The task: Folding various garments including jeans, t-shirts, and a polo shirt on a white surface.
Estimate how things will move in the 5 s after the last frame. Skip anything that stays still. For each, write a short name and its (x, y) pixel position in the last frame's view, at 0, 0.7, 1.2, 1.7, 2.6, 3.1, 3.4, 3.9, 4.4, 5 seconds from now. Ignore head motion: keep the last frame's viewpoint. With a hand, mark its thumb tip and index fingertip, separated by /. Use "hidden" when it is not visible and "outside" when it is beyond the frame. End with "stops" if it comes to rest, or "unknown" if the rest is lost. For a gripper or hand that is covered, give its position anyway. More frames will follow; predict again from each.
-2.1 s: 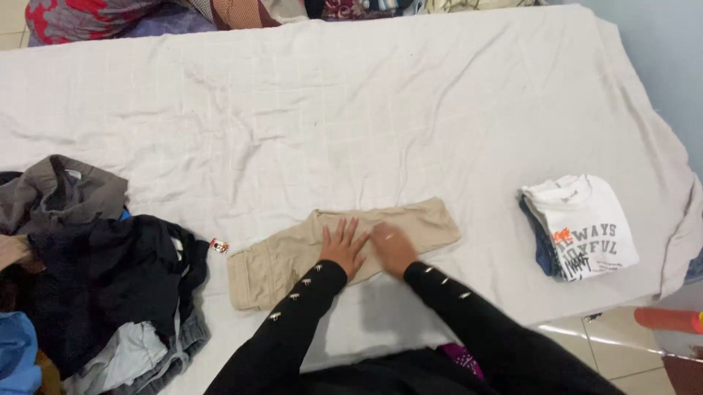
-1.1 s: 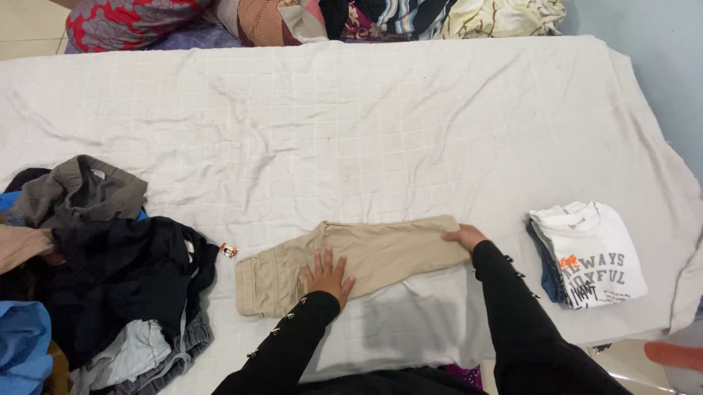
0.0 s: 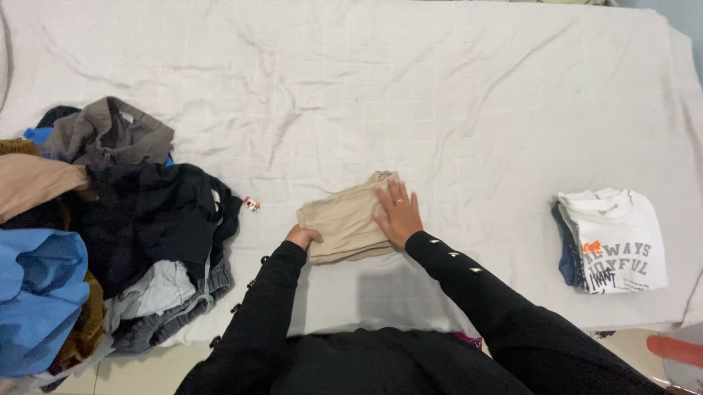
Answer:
beige trousers: (351, 223) (349, 214) (349, 214) (347, 230) (583, 178) (632, 222) (609, 223) stops
left hand: (320, 237)/(323, 231) (346, 243)/(328, 212) (345, 242)/(332, 217) (330, 247)/(325, 254) (522, 141)/(515, 128) (591, 184)/(584, 183) (562, 196)/(554, 191) (554, 205)/(547, 193) (399, 170)/(397, 164) (147, 209)/(141, 203)
right hand: (375, 212)/(377, 186) (354, 207)/(367, 179) (354, 265)/(334, 231) (395, 220)/(412, 209) (575, 240)/(585, 218) (630, 271)/(638, 261) (618, 270)/(626, 272) (573, 232)/(621, 229) (478, 198)/(502, 181) (243, 201)/(246, 194)

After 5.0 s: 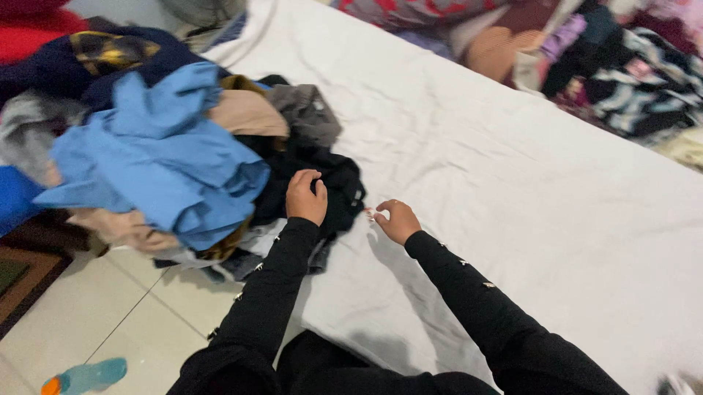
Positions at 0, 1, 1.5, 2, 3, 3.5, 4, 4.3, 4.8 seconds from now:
blue polo shirt: (159, 159) (501, 246) (489, 290) (489, 252) (453, 293) (442, 307) (435, 313) (434, 315) (445, 309)
left hand: (319, 182)/(318, 175) (519, 345)/(533, 347) (529, 247)/(526, 231) (517, 193)/(530, 183) (451, 230)/(451, 223) (418, 315)/(415, 313) (434, 260)/(429, 261) (441, 246)/(440, 245) (465, 217)/(464, 217)
right hand: (375, 216)/(378, 211) (540, 194)/(527, 178) (529, 248)/(524, 220) (575, 242)/(576, 237) (510, 242)/(530, 234) (459, 329)/(461, 329) (458, 267)/(464, 268) (479, 281)/(486, 278) (486, 246)/(483, 243)

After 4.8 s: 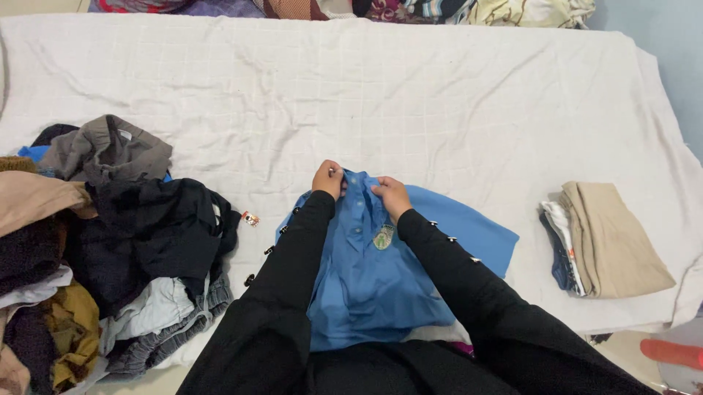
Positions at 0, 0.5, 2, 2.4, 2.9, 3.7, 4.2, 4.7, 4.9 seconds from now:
blue polo shirt: (368, 261) (374, 261) (373, 265) (375, 264) (375, 263) (376, 274) stops
left hand: (343, 171)/(342, 171) (353, 165)/(347, 163) (371, 173)/(369, 175) (372, 171)/(368, 174) (368, 174)/(367, 176) (368, 172)/(363, 181) (378, 187)/(379, 179) (382, 181)/(387, 175) (370, 172)/(377, 172)
right hand: (372, 187)/(369, 185) (372, 178)/(372, 174) (380, 174)/(379, 176) (378, 178)/(378, 176) (376, 180)/(374, 177) (376, 181)/(376, 178) (385, 182)/(384, 176) (391, 181)/(385, 173) (380, 183)/(374, 182)

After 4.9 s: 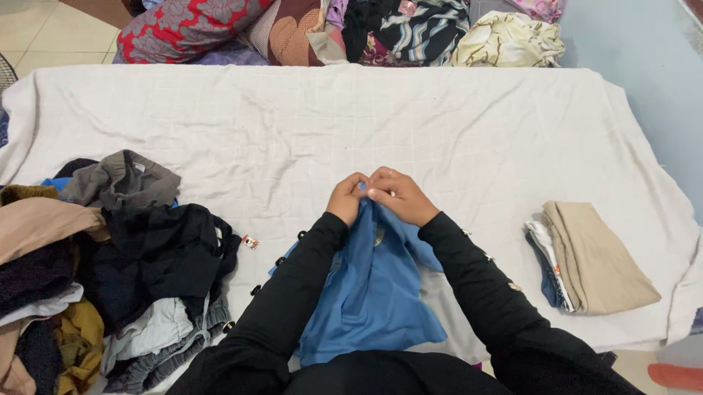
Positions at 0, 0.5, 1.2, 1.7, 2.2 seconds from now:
blue polo shirt: (369, 283) (362, 241) (444, 185) (455, 121) (427, 165)
left hand: (363, 188)/(370, 188) (356, 208)/(346, 151) (368, 244)/(373, 238) (366, 32)/(367, 30) (310, 133)/(314, 133)
right hand: (372, 194)/(366, 194) (406, 158)/(394, 147) (544, 85)/(535, 85) (662, 93)/(667, 81) (471, 239)/(452, 226)

